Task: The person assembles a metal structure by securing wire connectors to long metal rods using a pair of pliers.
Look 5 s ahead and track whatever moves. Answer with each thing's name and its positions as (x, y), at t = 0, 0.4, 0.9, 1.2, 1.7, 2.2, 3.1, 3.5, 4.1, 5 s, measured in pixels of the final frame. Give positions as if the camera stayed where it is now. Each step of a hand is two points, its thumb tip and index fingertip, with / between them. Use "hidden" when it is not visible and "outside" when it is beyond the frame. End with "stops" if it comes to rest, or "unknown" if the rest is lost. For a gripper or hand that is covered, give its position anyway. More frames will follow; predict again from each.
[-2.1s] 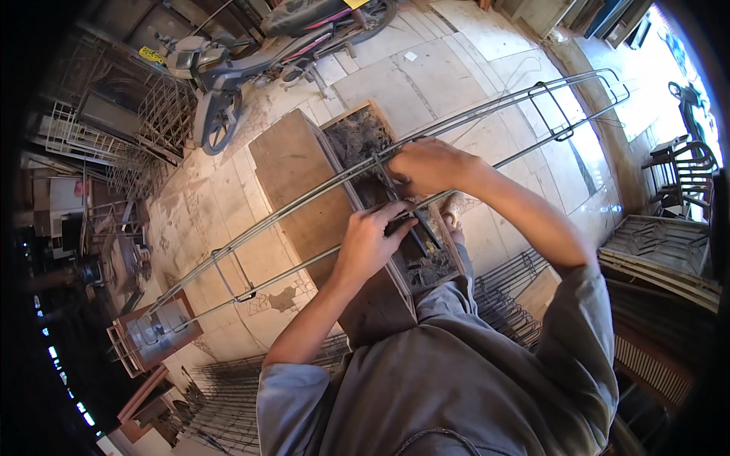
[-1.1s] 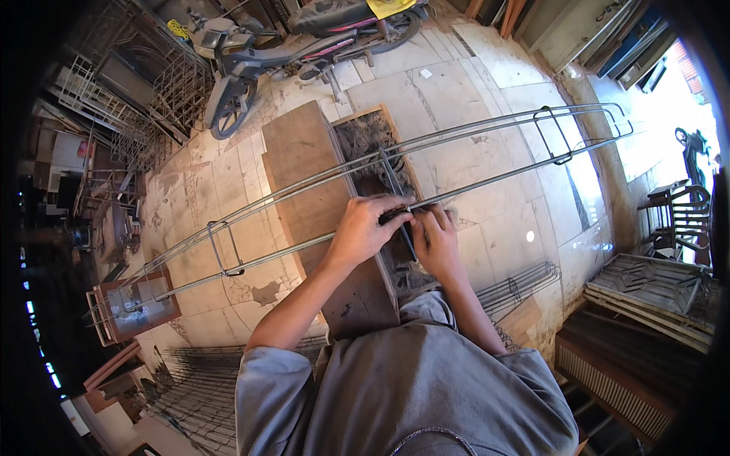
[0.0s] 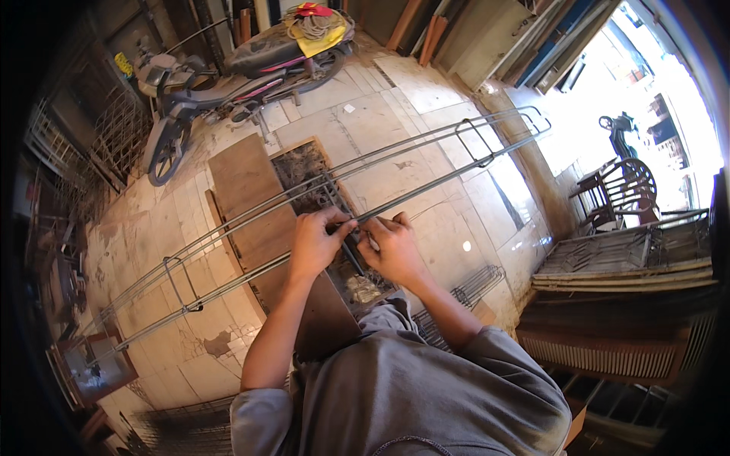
thin tie wire: (358, 223) (383, 166) (341, 158) (326, 213) (351, 210) (357, 216) (363, 219) (381, 214) (405, 209) (405, 209)
left hand: (349, 224)/(344, 221) (354, 234)/(349, 223) (348, 227)/(339, 220) (343, 221)/(336, 213) (347, 209)/(342, 223) (344, 206)/(341, 216) (360, 223)/(351, 215) (343, 231)/(339, 222) (345, 223)/(345, 216) (209, 346)/(185, 317)
right hand: (363, 241)/(368, 234) (359, 228)/(369, 216) (330, 224)/(322, 214) (322, 217)/(313, 207) (356, 219)/(361, 208) (365, 220)/(368, 216) (337, 264)/(341, 241) (386, 250)/(387, 232) (412, 259)/(413, 247) (385, 270)/(384, 259)

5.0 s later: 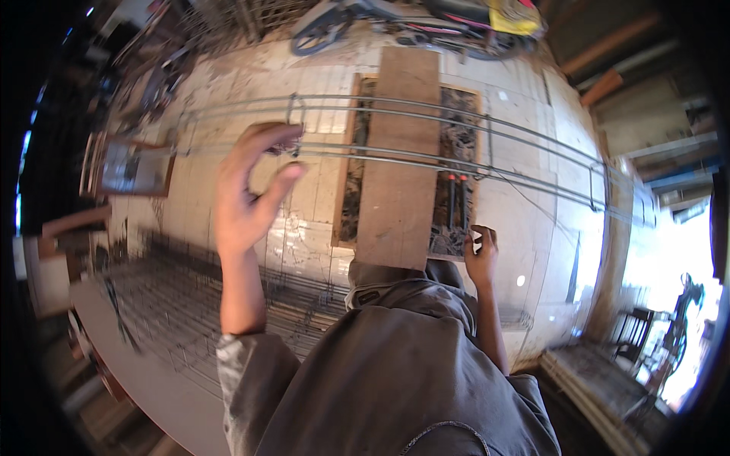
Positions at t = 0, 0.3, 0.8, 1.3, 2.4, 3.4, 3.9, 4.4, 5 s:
black pliers with orange bands: (457, 189) (457, 189) (462, 186) (521, 262) (635, 255) (645, 207) (643, 198) (646, 213) (643, 215)
left hand: (312, 172)/(307, 135) (294, 281)/(292, 269) (352, 341)/(331, 327) (490, 317)/(494, 300) (588, 212)/(586, 209) (600, 217)/(599, 211) (599, 219)/(598, 217) (605, 216)/(603, 216) (623, 214)/(628, 220)
right hand: (469, 238)/(474, 229) (465, 213)/(476, 202) (451, 202)/(459, 193) (505, 282)/(498, 281) (625, 288)/(615, 280) (657, 256)/(653, 236) (658, 227)/(653, 219) (656, 238)/(656, 247) (652, 232)/(650, 242)

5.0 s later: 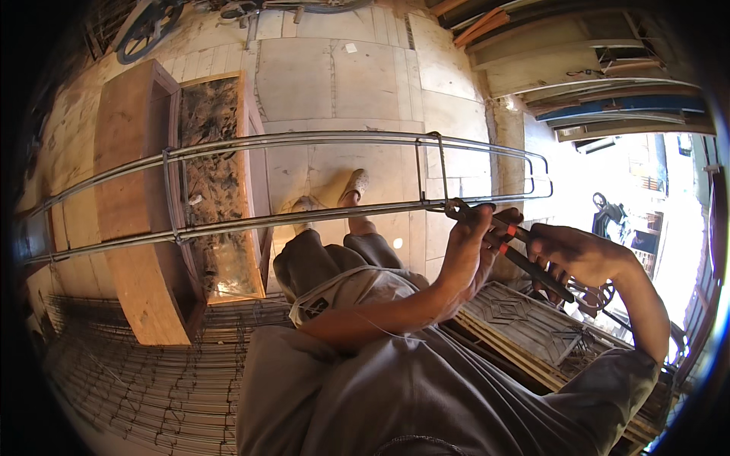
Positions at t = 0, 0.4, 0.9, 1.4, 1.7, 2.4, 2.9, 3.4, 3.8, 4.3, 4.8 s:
black pliers with orange bands: (510, 242) (503, 241) (508, 233) (509, 226) (513, 224) (513, 245) (516, 238) (517, 251) (522, 245) (518, 251) (471, 277)
thin tie wire: (445, 209) (441, 206) (441, 208) (442, 210) (444, 211) (440, 213) (437, 210) (441, 210) (438, 210) (439, 210) (437, 237)
left hand: (480, 211)/(493, 215) (472, 208)/(484, 215) (435, 221)/(429, 212) (428, 200)/(438, 223) (429, 201)/(438, 225) (491, 285)/(500, 264) (510, 259)/(529, 226) (509, 252)/(526, 223) (502, 244)/(514, 221) (499, 252)/(514, 228) (477, 291)/(492, 278)
right hand: (534, 252)/(533, 257) (544, 271)/(540, 235) (539, 246)/(535, 244) (539, 240)/(528, 227) (541, 235)/(528, 221) (547, 231)/(538, 270) (533, 282)/(553, 231) (541, 258)/(542, 260) (533, 276)/(553, 234) (524, 273)/(538, 255) (503, 305)/(488, 301)

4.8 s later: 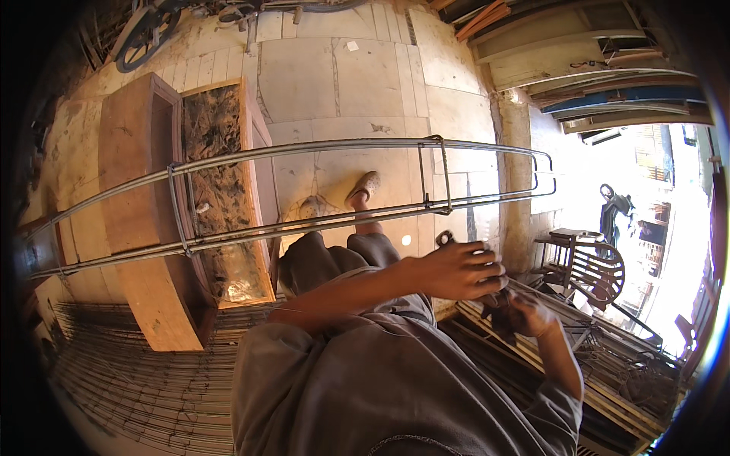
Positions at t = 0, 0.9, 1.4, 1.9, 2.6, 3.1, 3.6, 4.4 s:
black pliers with orange bands: (477, 276) (372, 295) (360, 288) (295, 359) (248, 322) (233, 306) (212, 310) (238, 300)
thin tie wire: hidden (299, 245) (299, 245) (299, 245) (255, 233) (243, 224) (242, 228) (264, 226)
left hand: (482, 290)/(497, 278) (283, 274)/(264, 262) (229, 248)/(211, 231) (215, 259)/(218, 245) (208, 242)/(208, 227) (214, 240)/(223, 229) (211, 252)/(223, 233) (215, 244)/(225, 230)
right hand: (508, 303)/(494, 298) (404, 303)/(395, 293) (381, 305)/(381, 298) (326, 403)/(322, 390) (295, 399)/(279, 377) (283, 386)/(253, 348) (255, 391)/(249, 371) (248, 347)/(279, 331)

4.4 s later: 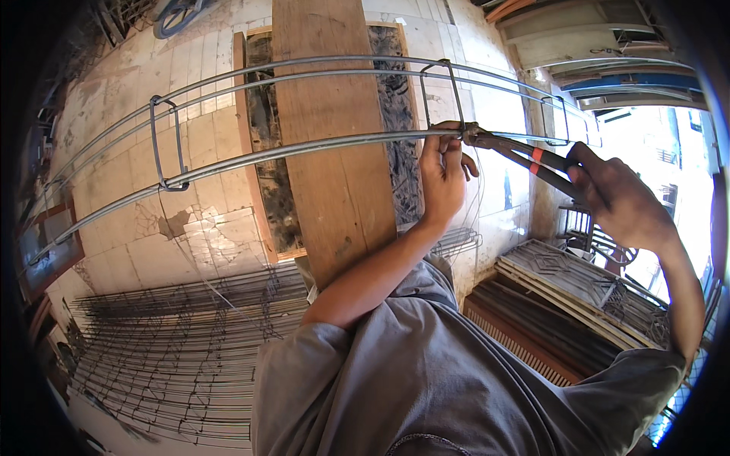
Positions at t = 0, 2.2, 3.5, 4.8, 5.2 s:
thin tie wire: (470, 137) (476, 121) (476, 124) (481, 125) (485, 124)
left hand: (454, 139)/(457, 131) (442, 124)/(459, 139) (481, 147)/(460, 124) stops
right hand: (578, 174)/(577, 170) (570, 180)/(566, 154) (590, 200)/(577, 160) (612, 190)/(591, 137) (597, 189)/(591, 146)

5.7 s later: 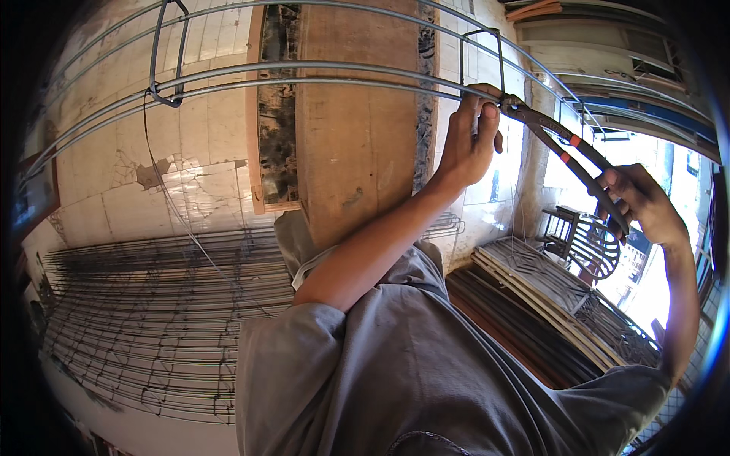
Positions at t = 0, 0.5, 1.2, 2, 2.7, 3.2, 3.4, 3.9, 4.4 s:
black pliers with orange bands: (570, 149) (554, 160) (568, 141) (556, 178) (485, 221) (487, 213) (497, 220) (527, 217) (520, 181)
thin tie wire: (506, 105) (503, 109) (504, 107) (518, 107) (452, 156) (365, 98) (366, 85) hidden hidden
left hand: (495, 104)/(499, 98) (501, 109)/(493, 90) (509, 121)/(491, 94) (516, 129)/(487, 83) (441, 172)/(432, 184) (367, 103)/(366, 96) (373, 89)/(359, 81) (506, 275)/(508, 251) (118, 288)/(133, 284)
right hand: (612, 169)/(603, 187) (593, 173)/(571, 197) (618, 194)/(612, 140) (592, 206)/(559, 212) (491, 280)/(486, 259) (486, 269)/(478, 234) (489, 270)/(491, 241) (512, 254)/(515, 243) (530, 234)/(504, 210)

